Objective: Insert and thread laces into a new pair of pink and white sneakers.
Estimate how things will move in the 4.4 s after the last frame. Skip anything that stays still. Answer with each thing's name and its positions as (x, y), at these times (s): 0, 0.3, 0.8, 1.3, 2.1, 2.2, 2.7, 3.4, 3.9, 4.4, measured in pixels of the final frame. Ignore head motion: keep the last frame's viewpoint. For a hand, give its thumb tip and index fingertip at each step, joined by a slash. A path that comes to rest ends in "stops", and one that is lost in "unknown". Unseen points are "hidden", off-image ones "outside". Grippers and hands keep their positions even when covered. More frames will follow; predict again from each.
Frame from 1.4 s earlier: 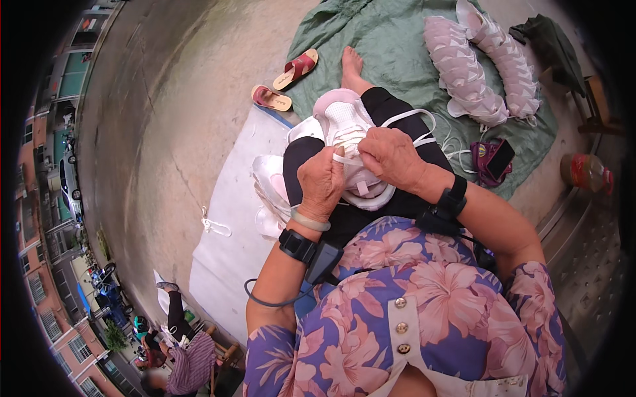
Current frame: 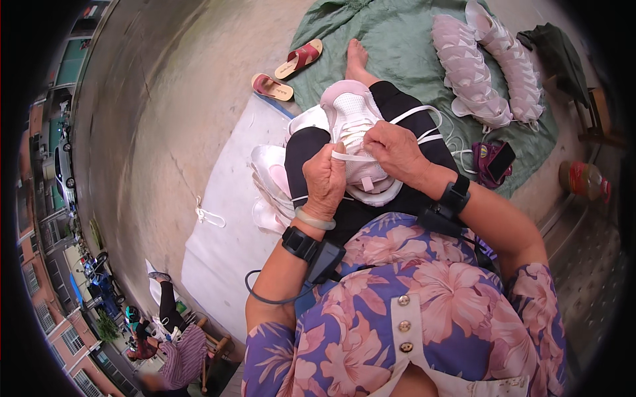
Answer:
left hand: (341, 145)/(343, 158) (345, 144)/(348, 152) (353, 160)/(349, 148) (357, 157)/(353, 146) (349, 164)/(352, 148) (350, 163)/(353, 145) (352, 159)/(352, 147) (309, 162)/(306, 163) (318, 170)/(313, 150) (274, 178)/(276, 172)
right hand: (368, 146)/(368, 146) (363, 146)/(363, 146) (375, 153)/(376, 149) (371, 150)/(371, 151) (374, 144)/(371, 139) (373, 145)/(371, 138) (371, 143)/(372, 141) (385, 137)/(384, 132) (387, 158)/(391, 135) (391, 148)/(387, 138)

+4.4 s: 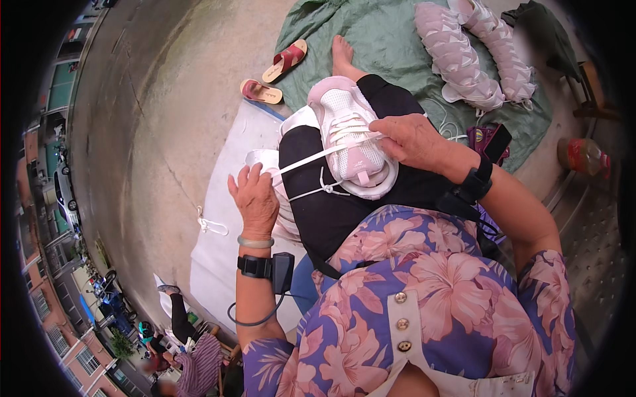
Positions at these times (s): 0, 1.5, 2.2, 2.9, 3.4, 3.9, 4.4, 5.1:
white shoelace: (348, 143) (351, 139) (354, 134) (354, 135) (352, 137) (355, 137) (346, 135) (344, 127)
left hand: (269, 181)/(270, 175) (296, 193)/(301, 204) (315, 150)/(321, 155) (246, 159)/(254, 158) (325, 148)/(329, 153) (326, 148)/(328, 157) (336, 154)/(324, 152) (336, 161)/(335, 144)
right hand: (381, 141)/(375, 131) (437, 149)/(439, 159) (381, 132)/(379, 133) (379, 137)/(383, 133) (382, 138)/(387, 134) (384, 138)/(389, 135) (357, 161)/(354, 156) (348, 151)/(348, 150)

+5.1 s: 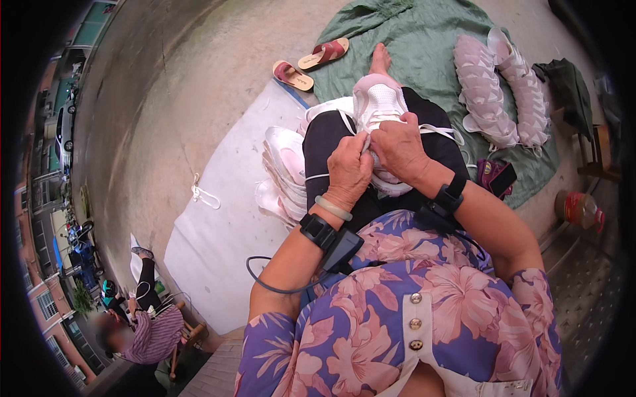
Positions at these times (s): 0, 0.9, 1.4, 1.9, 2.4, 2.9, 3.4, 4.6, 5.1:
white shoelace: (380, 121) (386, 136) (390, 136) (408, 129) (403, 130) (408, 134) (377, 141) (387, 141) (386, 142)
left hand: (364, 151)/(367, 135) (348, 133)/(349, 126) (365, 129)/(368, 139) (396, 141)/(395, 136) (399, 152)/(395, 146) (399, 147)/(398, 146) (245, 208)/(245, 207) (359, 156)/(352, 155) (323, 177)/(313, 188)
right hand: (376, 145)/(376, 144) (432, 163)/(435, 151) (455, 164)/(458, 162) (405, 160)/(411, 139) (408, 154)/(411, 143) (415, 154)/(411, 137) (409, 156)/(405, 136) (415, 143)/(418, 151) (423, 151)/(426, 150)

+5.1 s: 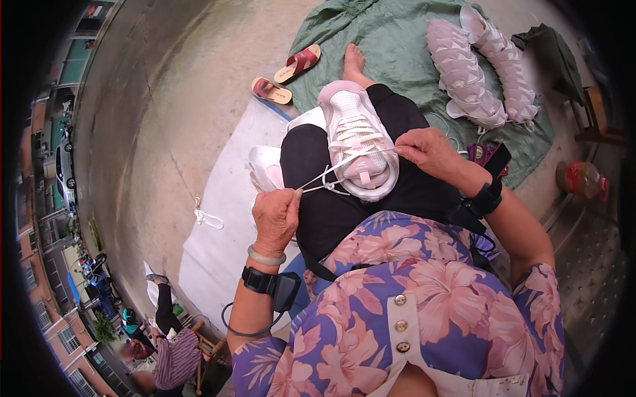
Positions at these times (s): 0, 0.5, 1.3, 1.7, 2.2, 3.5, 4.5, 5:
left hand: (300, 192)/(293, 203) (268, 192)/(266, 192) (375, 232)/(366, 231) (333, 188)/(327, 192) (237, 197)/(234, 199) (325, 156)/(328, 158) (329, 156)/(333, 158) (345, 152)/(341, 157)
right hand: (398, 150)/(401, 149) (451, 145)/(450, 141) (409, 194)/(412, 189) (395, 132)/(390, 133) (482, 151)/(480, 147) (397, 138)/(394, 145) (391, 149)/(395, 150) (393, 147)/(404, 145)

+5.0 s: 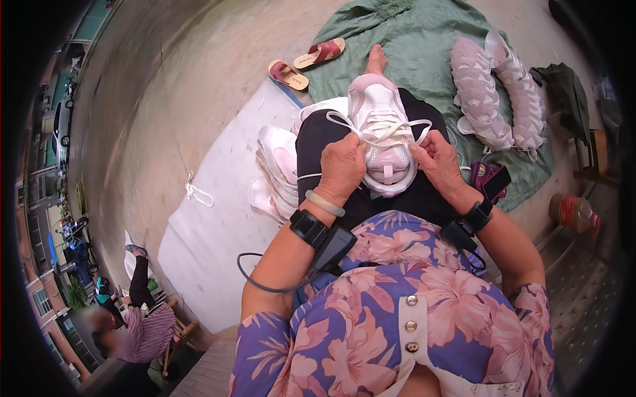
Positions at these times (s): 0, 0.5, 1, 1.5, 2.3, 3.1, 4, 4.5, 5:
pink and white sneaker upper: (279, 154) (279, 154) (279, 154) (279, 154) (279, 154) (279, 154) (287, 154) (291, 153) (245, 154)
left hand: (364, 144)/(359, 148) (359, 145)/(346, 145) (365, 158)/(358, 147) (359, 154)/(359, 148) (393, 157)/(391, 152) (338, 175)/(333, 177) (283, 164)/(271, 153) (280, 163)/(273, 152) (218, 181)/(216, 185)
right hand: (410, 148)/(421, 148) (408, 158)/(417, 145) (410, 149)/(414, 145) (366, 154)/(371, 151) (419, 162)/(424, 153) (411, 162)/(420, 127) (440, 141)/(435, 137) (441, 138)/(435, 138) (416, 153)/(413, 141)

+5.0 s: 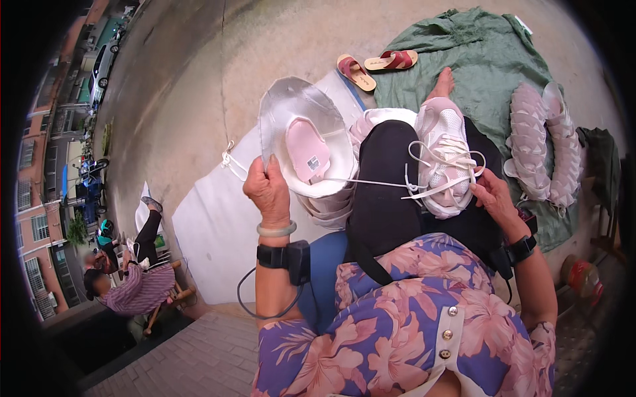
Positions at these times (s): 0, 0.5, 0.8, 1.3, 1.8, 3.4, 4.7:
pink and white sneaker upper: (444, 158) (434, 152) (433, 153) (441, 123) hidden hidden hidden
pink and white sneaker upper: (308, 141) (378, 144) (385, 140) (440, 172) (443, 163) (445, 164) (438, 162)
left hand: (274, 161)/(271, 165) (348, 155)/(343, 148) (365, 191)/(348, 166) (426, 232)/(422, 216) (437, 228)/(448, 214) (423, 198)/(407, 180) (418, 183)/(407, 176)
right hand: (472, 185)/(471, 173) (461, 171)/(458, 162) (458, 172)/(457, 164) (459, 171)/(456, 165) (445, 198)/(472, 160) (462, 217)/(481, 173) (446, 204)/(456, 171)

